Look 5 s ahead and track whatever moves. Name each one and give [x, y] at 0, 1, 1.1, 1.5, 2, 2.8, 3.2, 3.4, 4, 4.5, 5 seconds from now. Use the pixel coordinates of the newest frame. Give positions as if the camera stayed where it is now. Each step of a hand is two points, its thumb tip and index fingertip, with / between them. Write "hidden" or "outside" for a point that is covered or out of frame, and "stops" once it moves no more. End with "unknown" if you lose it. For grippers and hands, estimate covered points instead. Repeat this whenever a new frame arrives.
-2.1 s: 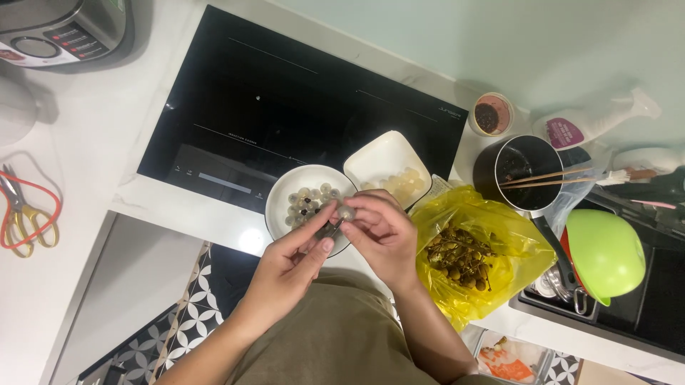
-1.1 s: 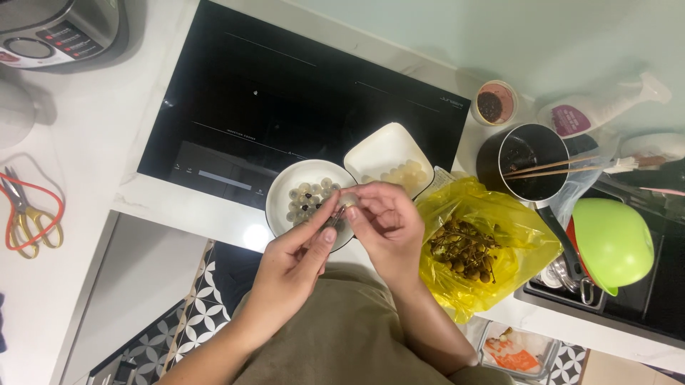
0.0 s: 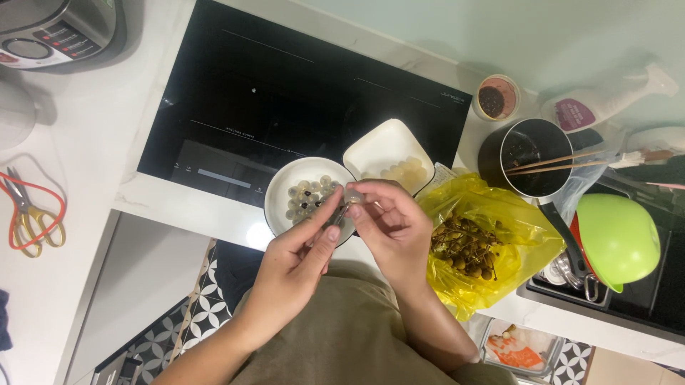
small knife: [335, 218] [338, 217] [336, 215] [336, 220] [341, 220] [344, 221] [337, 216] [336, 219] [331, 216] [290, 219] [284, 219]
peeled longan fruit: [353, 196] [353, 204] [351, 204] [353, 202] [358, 205] [360, 206] [356, 204] [357, 199] [348, 202] [304, 206] [296, 203]
left hand: [337, 239]/[342, 194] [338, 233]/[344, 197] [337, 232]/[344, 194] [340, 240]/[345, 195] [342, 240]/[348, 201] [341, 241]/[348, 205] [335, 231]/[344, 198] [338, 239]/[343, 195] [332, 233]/[338, 195] [290, 229]/[296, 194] [278, 226]/[280, 198]
right hand: [350, 213]/[357, 186] [349, 214]/[354, 193] [349, 214]/[352, 190] [349, 218]/[351, 190] [351, 214]/[355, 191] [355, 218]/[353, 191] [349, 217]/[351, 189] [350, 217]/[354, 188] [344, 219]/[352, 180] [316, 203]/[306, 196] [305, 206]/[299, 194]

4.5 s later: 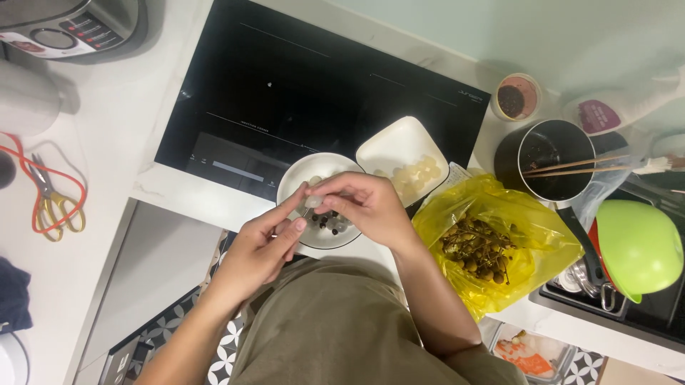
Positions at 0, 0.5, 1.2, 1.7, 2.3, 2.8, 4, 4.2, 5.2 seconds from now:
small knife: [299, 212] [293, 212] [293, 220] [295, 214] [322, 213] [319, 208] [292, 223] [289, 221] [297, 212]
peeled longan fruit: [314, 200] [306, 196] [307, 211] [318, 190] [337, 194] [335, 195] [375, 174] hidden hidden
left hand: [298, 222]/[306, 188] [287, 218]/[289, 191] [292, 227]/[299, 205] [302, 224]/[304, 191] [316, 223]/[325, 192] [317, 221]/[324, 189] [298, 231]/[298, 212] [294, 230]/[291, 214] [296, 217]/[306, 196]
right hand: [326, 197]/[316, 190] [314, 199]/[309, 187] [315, 210]/[308, 202] [323, 195]/[315, 178] [336, 199]/[337, 182] [339, 199]/[341, 179] [368, 185]/[375, 166] [386, 179]/[383, 166] [323, 196]/[326, 179]

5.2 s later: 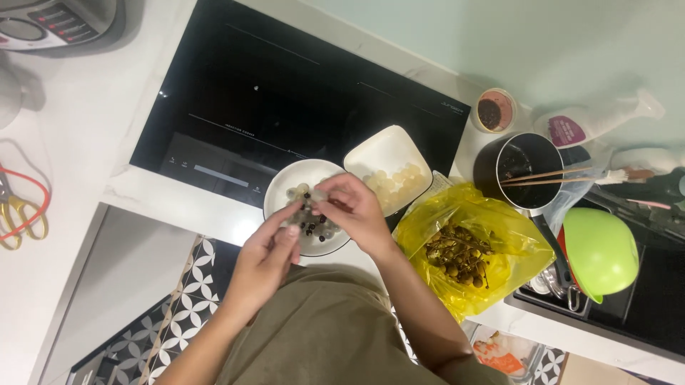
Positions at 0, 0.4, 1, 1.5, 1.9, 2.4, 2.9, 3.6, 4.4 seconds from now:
small knife: [291, 221] [322, 227] [330, 225] [335, 229] [339, 227] [338, 219] [340, 227] [347, 220] [349, 224]
peeled longan fruit: [318, 196] [339, 211] [342, 213] [351, 212] [353, 208] [356, 204] [356, 211] [358, 206] [364, 213]
left hand: [290, 227]/[300, 206] [322, 242]/[328, 206] [330, 241]/[334, 208] [337, 250]/[342, 207] [340, 247]/[347, 209] [339, 234]/[346, 198] [343, 247]/[351, 204] [347, 237]/[351, 203] [348, 238]/[353, 204]
right hand: [317, 206]/[320, 189] [335, 223]/[339, 199] [341, 228]/[345, 202] [349, 228]/[352, 199] [348, 222]/[357, 200] [350, 215]/[367, 186] [355, 226]/[357, 197] [355, 218]/[359, 193] [361, 226]/[366, 202]

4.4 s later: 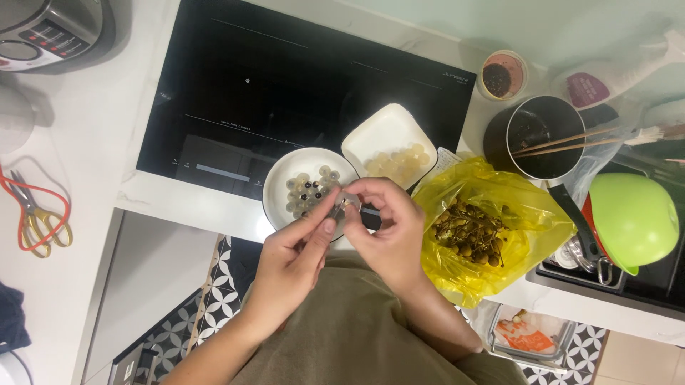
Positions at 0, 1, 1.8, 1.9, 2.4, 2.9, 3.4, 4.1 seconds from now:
small knife: [334, 214] [330, 216] [321, 216] [321, 214] [319, 221] [314, 215] [284, 222] [272, 217]
peeled longan fruit: [349, 201] [345, 201] [341, 202] [339, 200] [336, 201] [331, 200] [300, 213] hidden
left hand: [333, 228]/[339, 193] [330, 235]/[335, 197] [321, 237]/[330, 196] [320, 234]/[328, 195] [324, 241]/[329, 196] [312, 223]/[321, 187] [287, 230]/[296, 196] [277, 223]/[272, 201]
right hand: [347, 215]/[349, 190] [342, 215]/[345, 191] [337, 214]/[342, 190] [334, 211]/[341, 189] [338, 216]/[332, 188] [334, 210]/[336, 184] [305, 210]/[295, 199] [391, 162]/[387, 145]

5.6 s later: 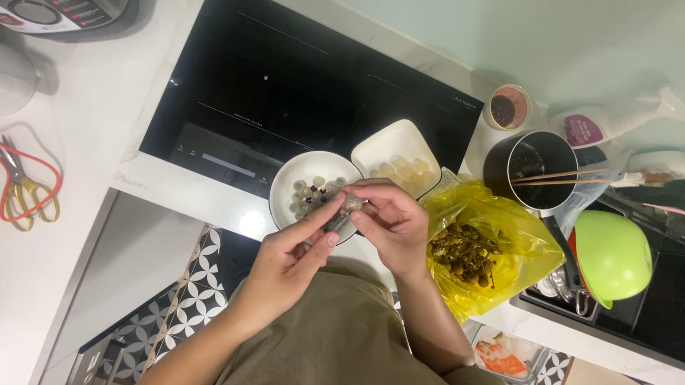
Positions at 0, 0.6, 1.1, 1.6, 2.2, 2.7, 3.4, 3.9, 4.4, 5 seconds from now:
right hand: [353, 218]/[355, 193] [347, 227]/[353, 199] [353, 225]/[359, 199] [351, 223]/[362, 205] [352, 223]/[365, 207] [358, 223]/[366, 202] [359, 223]/[360, 197] [353, 221]/[362, 195] [355, 216]/[358, 185] [354, 219]/[359, 196]

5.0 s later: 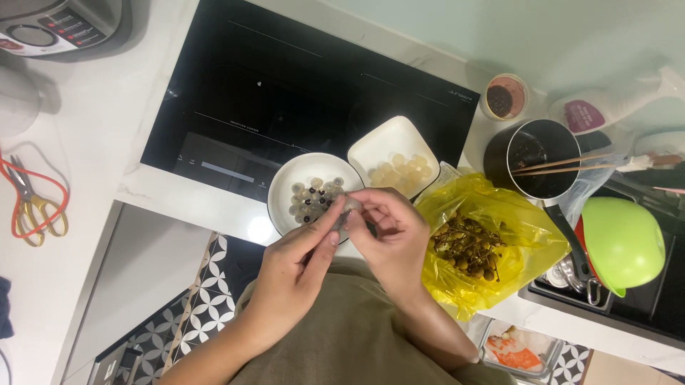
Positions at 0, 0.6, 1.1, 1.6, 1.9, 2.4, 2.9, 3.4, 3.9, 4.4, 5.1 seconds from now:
small knife: [339, 222] [335, 222] [338, 222] [332, 215] [331, 222] [338, 223] [307, 216] [307, 228] [303, 223] [291, 217] [292, 213]
peeled longan fruit: [351, 205] [351, 200] [353, 209] [350, 207] [352, 202] [352, 210] [322, 203] [310, 206] [306, 209] [310, 200] hidden
left hand: [337, 243]/[343, 202] [339, 244]/[340, 193] [338, 246]/[343, 203] [329, 235]/[336, 199] [335, 244]/[335, 194] [333, 243]/[341, 205] [306, 230]/[300, 184] [299, 243]/[297, 199] [297, 232]/[291, 193] [289, 228]/[280, 196] [291, 228]/[285, 207]
right hand: [348, 218]/[351, 195] [349, 217]/[352, 188] [348, 216]/[353, 198] [350, 220]/[347, 196] [347, 220]/[345, 186] [349, 224]/[349, 200] [337, 204]/[328, 193] [323, 207]/[315, 196] [319, 210]/[312, 199] [318, 202]/[312, 185] [406, 159]/[400, 149]

